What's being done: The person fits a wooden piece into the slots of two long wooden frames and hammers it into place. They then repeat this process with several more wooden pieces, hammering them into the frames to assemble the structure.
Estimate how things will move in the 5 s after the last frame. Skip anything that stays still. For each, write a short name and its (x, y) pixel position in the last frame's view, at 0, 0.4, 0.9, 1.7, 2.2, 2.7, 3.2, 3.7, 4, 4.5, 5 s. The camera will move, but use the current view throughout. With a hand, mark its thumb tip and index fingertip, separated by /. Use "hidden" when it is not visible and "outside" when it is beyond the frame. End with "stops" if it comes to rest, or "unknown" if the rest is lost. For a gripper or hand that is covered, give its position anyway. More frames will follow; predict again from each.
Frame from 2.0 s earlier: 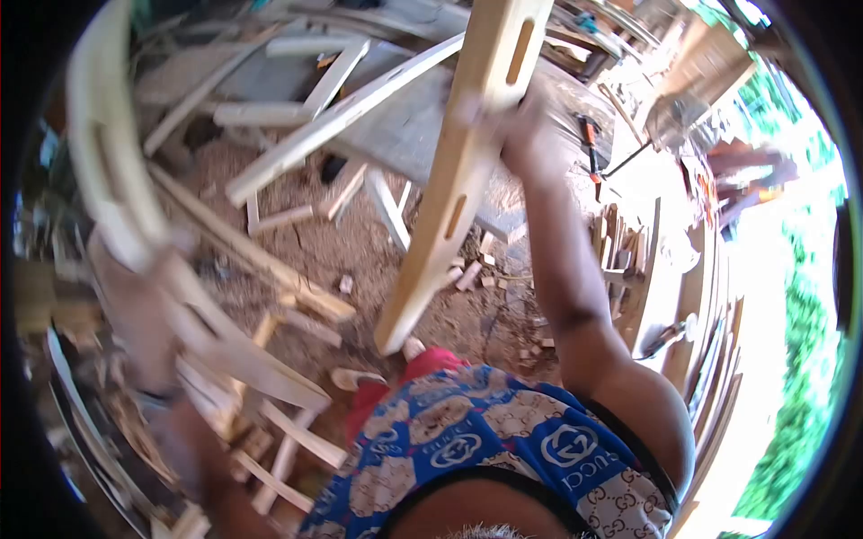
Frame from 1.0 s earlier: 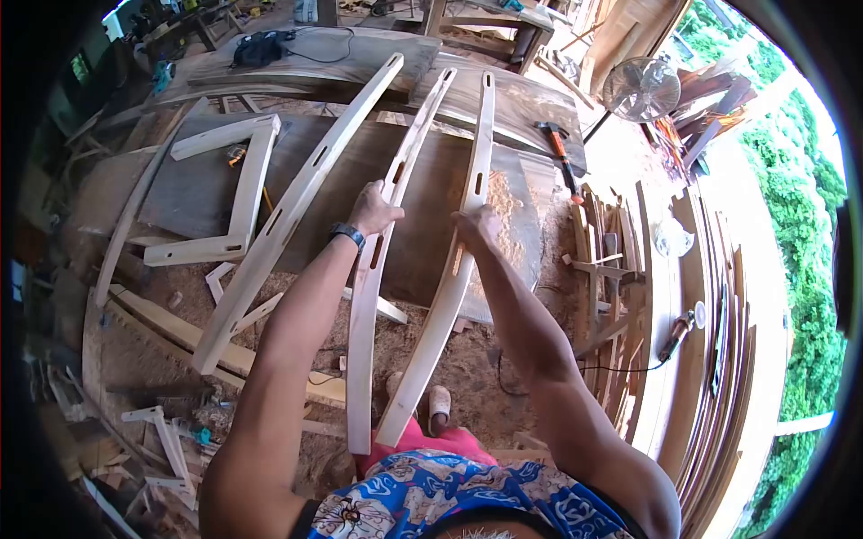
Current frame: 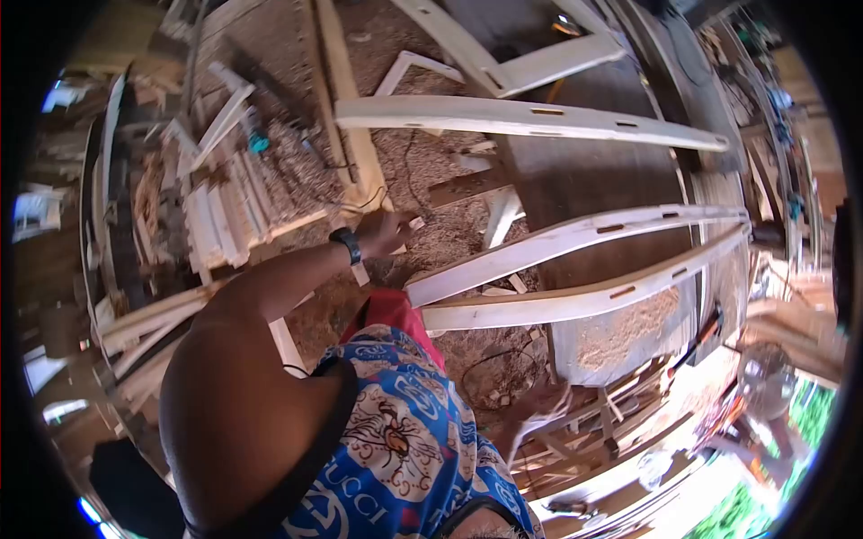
wide wooden slat with tenons: hidden hidden (206, 220) (206, 220) (197, 220) (126, 241) (282, 193) (638, 175) (661, 201) (678, 295) (688, 300)
left hand: (412, 225)/(403, 224) (331, 311)/(330, 309) (307, 316)/(303, 325) (217, 249)/(220, 251) (187, 236)/(193, 238) (108, 248)/(107, 246) (232, 201)/(226, 172) (732, 181)/(717, 139) (734, 214)/(723, 177) (719, 326)/(727, 303) (724, 341)/(734, 336)
right hand: (544, 375)/(572, 379) (522, 387)/(560, 372) (515, 386)/(559, 371) (484, 405)/(486, 378) (428, 375)/(441, 372) (465, 367)/(471, 364) (547, 415)/(543, 412) (518, 432)/(516, 433) (532, 444)/(529, 445) (513, 424)/(512, 420) (563, 424)/(561, 420)

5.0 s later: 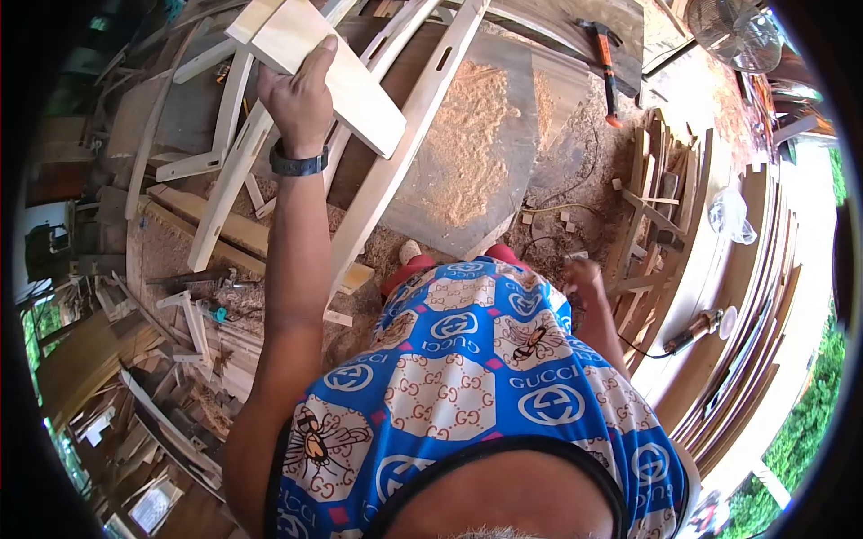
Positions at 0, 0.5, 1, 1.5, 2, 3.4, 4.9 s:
long curved slotted wooden rail: (378, 61) (378, 61) (378, 61) (378, 61) (378, 61) (378, 61) (328, 125)
wide wooden slat with tenons: (326, 73) (290, 96) (317, 87) (312, 98) (336, 71) (343, 87) (382, 76)
orange and black claw hammer: (608, 73) (582, 54) (598, 49) outside outside (418, 17) (507, 120)
left hand: (331, 39)/(326, 25) (307, 83)/(310, 74) (326, 76)/(328, 62) (331, 81)/(323, 68) (348, 68)/(339, 53) (356, 78)/(347, 68) (339, 149)/(315, 134)
right hand: (570, 258)/(567, 257) (586, 93)/(605, 77) (593, 78)/(595, 79) outside outside outside (496, 129)/(511, 117)

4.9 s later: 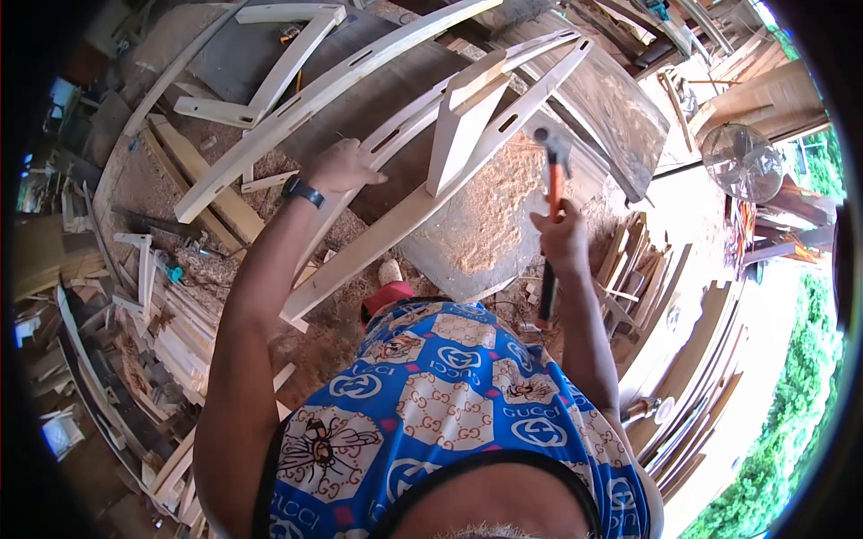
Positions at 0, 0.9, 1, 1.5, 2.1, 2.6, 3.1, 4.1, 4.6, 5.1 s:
long curved slotted wooden rail: (382, 144) (414, 98) (398, 76) (431, 46) (424, 15) (386, 9) (372, 18) (369, 13) (387, 13) (379, 10)
wide wooden slat with tenons: (462, 128) (462, 128) (462, 128) (445, 112) (403, 88) (388, 82) (386, 99) (387, 100) (393, 95) (391, 107)
orange and black claw hammer: (554, 216) (558, 207) (558, 207) (558, 207) (558, 207) (558, 207) (558, 207) (558, 207) (558, 207) (516, 220)
left hand: (375, 169)/(355, 142) (390, 139)/(394, 112) (384, 119)/(392, 85) (452, 102)/(457, 40) (403, 74)/outside (355, 52)/outside (356, 61)/outside (354, 55)/(359, 7) (363, 59)/(361, 9) (350, 57)/(344, 16)
right hand: (533, 212)/(547, 205) (513, 197)/(533, 166) (516, 180)/(534, 148) (455, 147)/(493, 58) (419, 111)/(467, 37) (398, 97)/(445, 34) (389, 103)/(429, 52) (388, 99)/(445, 39) (410, 110)/(463, 53) (491, 205)/(501, 186)

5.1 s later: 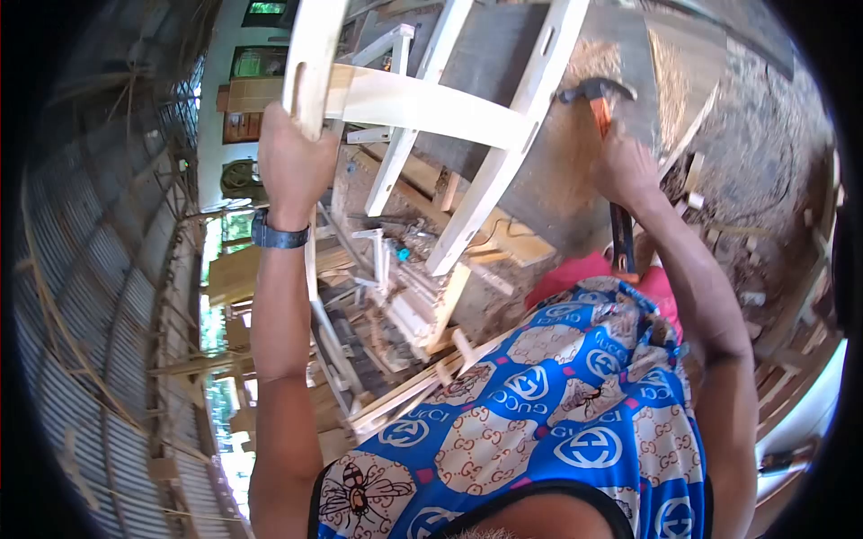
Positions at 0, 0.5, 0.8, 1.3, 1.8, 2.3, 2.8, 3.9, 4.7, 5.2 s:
long curved slotted wooden rail: (309, 88) (301, 108) (285, 110) (280, 115) (286, 110) (304, 92) (298, 100) (310, 97) (308, 101) (297, 89)
wide wooden slat with tenons: (425, 105) (425, 105) (425, 105) (425, 105) (425, 105) (425, 105) (416, 108) (422, 110) (405, 107) (405, 119)
orange and black claw hammer: (614, 168) (111, 97) (143, 54) (181, 15) (282, 6) (423, 32) (487, 114) (490, 141) (455, 134) outside
left hand: (322, 126)/(293, 113) (294, 143)/(281, 127) (289, 148)/(272, 131) (278, 151)/(265, 134) (282, 143)/(269, 130) (320, 123)/(293, 80) (304, 103)/(298, 96) (324, 99)/(322, 82) (332, 102)/(319, 71) (313, 101)/(299, 67)
right hand: (610, 151)/(619, 122) outside outside outside outside (452, 61)/(466, 52) (422, 101)/(440, 105) (423, 99)/(440, 105) (422, 104)/(437, 102) outside

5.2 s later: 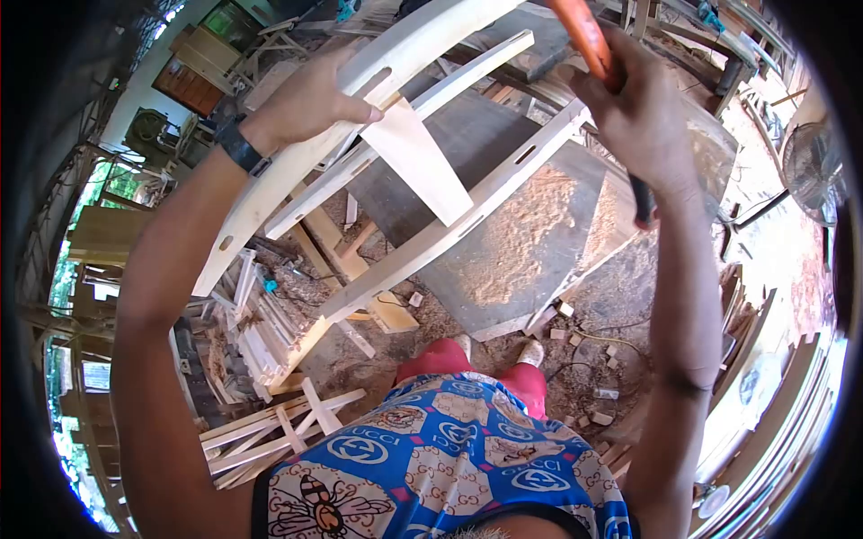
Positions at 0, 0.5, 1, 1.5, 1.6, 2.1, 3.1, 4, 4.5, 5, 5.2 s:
long curved slotted wooden rail: (364, 84) (361, 95) (358, 104) (363, 104) (363, 101) (366, 103) (349, 127) (422, 89) (384, 234) stops
orange and black claw hammer: (607, 70) outside outside outside outside outside outside (528, 257) (523, 278) stops
left hand: (376, 109)/(376, 64) (373, 120)/(375, 88) (382, 123)/(366, 110) (383, 123)/(369, 109) (381, 126)/(367, 112) (379, 129)/(370, 113) (354, 166)/(365, 121) (379, 77)/(402, 44) (458, 62)/(500, 4) unknown
right hand: (566, 66)/(589, 61) outside outside outside outside outside outside (532, 250)/(539, 245) (537, 420)/(549, 413) unknown

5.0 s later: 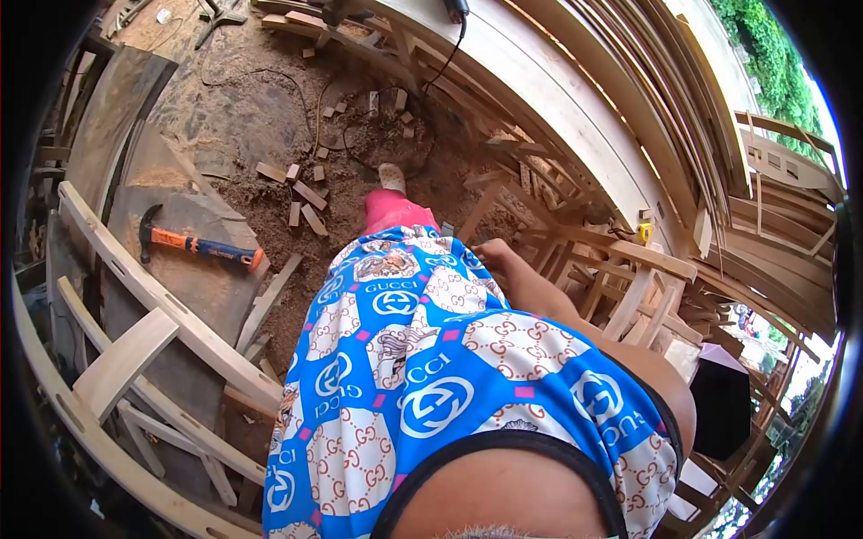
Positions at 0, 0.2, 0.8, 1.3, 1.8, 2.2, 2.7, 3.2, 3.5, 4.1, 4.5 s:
orange and black claw hammer: (196, 244) (196, 244) (196, 244) (196, 244) (196, 244) (196, 244) (196, 244) (196, 244) (138, 334) (72, 312) hidden
small wooden offcut block: (310, 195) (310, 195) (310, 195) (310, 195) (310, 195) (287, 206) (286, 215) (55, 379) hidden hidden hidden

